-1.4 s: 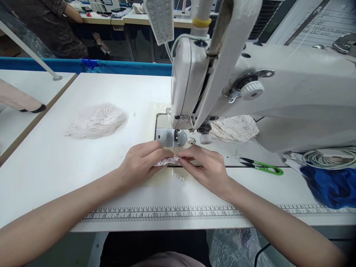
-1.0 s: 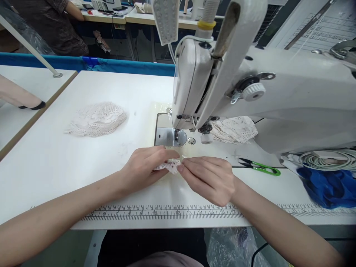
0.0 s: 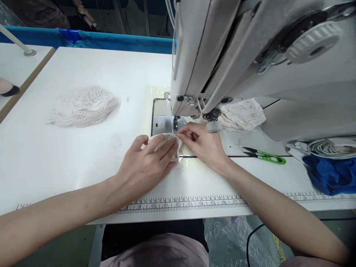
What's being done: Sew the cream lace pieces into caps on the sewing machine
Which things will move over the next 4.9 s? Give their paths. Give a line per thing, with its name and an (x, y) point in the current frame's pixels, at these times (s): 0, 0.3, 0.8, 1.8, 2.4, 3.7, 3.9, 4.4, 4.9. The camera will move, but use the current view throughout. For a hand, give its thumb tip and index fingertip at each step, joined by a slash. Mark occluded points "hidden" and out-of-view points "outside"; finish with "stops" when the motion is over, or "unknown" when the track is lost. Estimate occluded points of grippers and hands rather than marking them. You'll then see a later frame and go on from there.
cream lace piece: (171, 147) (177, 144) (179, 142) (177, 140) (173, 137) (172, 128) (174, 129) (173, 133) (168, 127)
left hand: (174, 158)/(181, 146) (174, 147)/(181, 137) (175, 146)/(182, 133) (175, 144)/(180, 131) (155, 140)/(165, 146) (175, 122)/(168, 138) (175, 122)/(166, 139) (175, 134)/(162, 148) (170, 148)/(180, 142)
right hand: (181, 133)/(180, 137) (190, 140)/(179, 135) (190, 139)/(180, 132) (190, 137)/(182, 129) (185, 136)/(180, 136) (180, 136)/(178, 139) (181, 139)/(180, 144) (179, 157)/(176, 159) (191, 141)/(181, 140)

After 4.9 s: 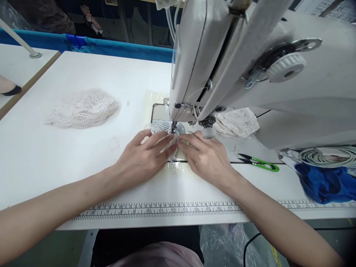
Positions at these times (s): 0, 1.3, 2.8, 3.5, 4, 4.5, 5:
cream lace piece: (166, 131) (161, 127) (158, 121) (160, 120) (171, 144) (161, 152) (171, 144)
left hand: (166, 152)/(177, 146) (167, 147)/(175, 142) (168, 143)/(175, 137) (168, 143)/(176, 137) (161, 140)/(162, 137) (158, 134)/(171, 124) (159, 135)/(171, 133)
right hand: (188, 146)/(178, 144) (190, 141)/(177, 136) (189, 140)/(177, 136) (191, 140)/(179, 135) (181, 146)/(179, 145) (165, 163)/(162, 145) (175, 152)/(181, 152)

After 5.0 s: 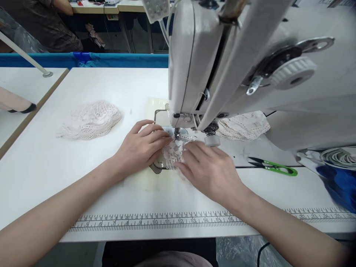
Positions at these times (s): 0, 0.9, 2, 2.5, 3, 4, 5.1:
cream lace piece: (174, 151) (179, 152) (181, 150) (182, 145) (183, 142) (181, 139) (183, 135)
left hand: (162, 143)/(173, 140) (168, 153)/(179, 146) (171, 157)/(178, 148) (171, 156)/(176, 149) (171, 162)/(177, 155) (172, 157)/(175, 149) (172, 152)/(173, 144)
right hand: (178, 160)/(185, 159) (182, 148)/(181, 137) (184, 146)/(181, 135) (188, 152)/(181, 145) (192, 154)/(183, 157) (192, 150)/(182, 150) (191, 149)/(180, 147)

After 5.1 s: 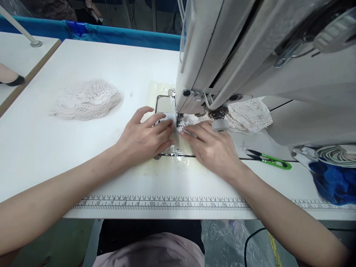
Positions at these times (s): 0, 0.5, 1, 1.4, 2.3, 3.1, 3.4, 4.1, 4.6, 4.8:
cream lace piece: (186, 122) (188, 122) (192, 124) (167, 156) (112, 173) (88, 98) stops
cream lace piece: (248, 115) (248, 115) (248, 115) (248, 115) (248, 115) (248, 115) (248, 115) (238, 113) (178, 150) (158, 177)
left hand: (173, 138)/(175, 130) (171, 131)/(175, 122) (174, 142)/(183, 130) (165, 134)/(160, 140) (85, 173)/(90, 170) (71, 81)/(75, 79) (58, 82)/(61, 75) unknown
right hand: (193, 136)/(182, 134) (195, 134)/(182, 129) (186, 142)/(178, 140) (181, 166)/(175, 141) (117, 168)/(110, 169) (112, 96)/(103, 81) (113, 95)/(104, 81) (254, 117)/(255, 114) (162, 177)/(163, 179) (154, 183)/(153, 178)

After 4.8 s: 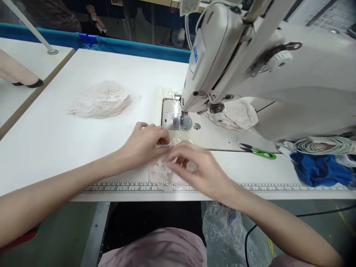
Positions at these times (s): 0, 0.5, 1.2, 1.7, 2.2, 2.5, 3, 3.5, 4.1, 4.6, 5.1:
cream lace piece: (167, 167) (173, 164) (177, 165) (179, 166) (180, 169) (181, 170) (185, 157) (185, 152) (187, 146) (187, 145) (186, 142)
left hand: (173, 147)/(166, 146) (180, 141)/(172, 138) (177, 140)/(173, 143) (176, 141)/(180, 139) (179, 147)/(183, 148) (183, 149)/(182, 153) (179, 139)/(183, 132) (183, 141)/(189, 133) (185, 141)/(186, 130) (185, 141)/(185, 129) (184, 138)/(185, 127)
right hand: (169, 165)/(167, 161) (181, 141)/(184, 144) (188, 147)/(181, 143) (190, 151)/(185, 157) (188, 164)/(188, 160) (194, 153)/(191, 155) (185, 130)/(183, 133) (190, 134)/(187, 129) (190, 131)/(188, 127) stops

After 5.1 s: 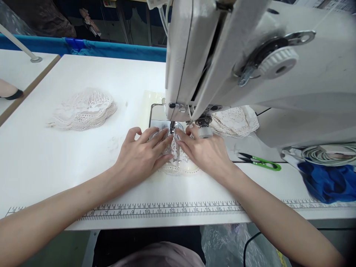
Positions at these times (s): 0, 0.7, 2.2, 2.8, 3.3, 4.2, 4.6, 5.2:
cream lace piece: (178, 152) (174, 146) (175, 145) (172, 136) (176, 134) (172, 133) (171, 130) (170, 124)
left hand: (172, 152)/(173, 137) (163, 155)/(162, 157) (165, 160)/(176, 151) (167, 145)/(178, 139) (171, 140)/(174, 139) (164, 151)/(174, 145) (165, 143)/(174, 140) (164, 146)/(169, 142)
right hand: (181, 140)/(180, 136) (186, 152)/(184, 154) (183, 152)/(179, 156) (185, 141)/(179, 142) (181, 136)/(177, 136) (181, 148)/(175, 150) (181, 142)/(176, 143) (178, 147)/(176, 140)

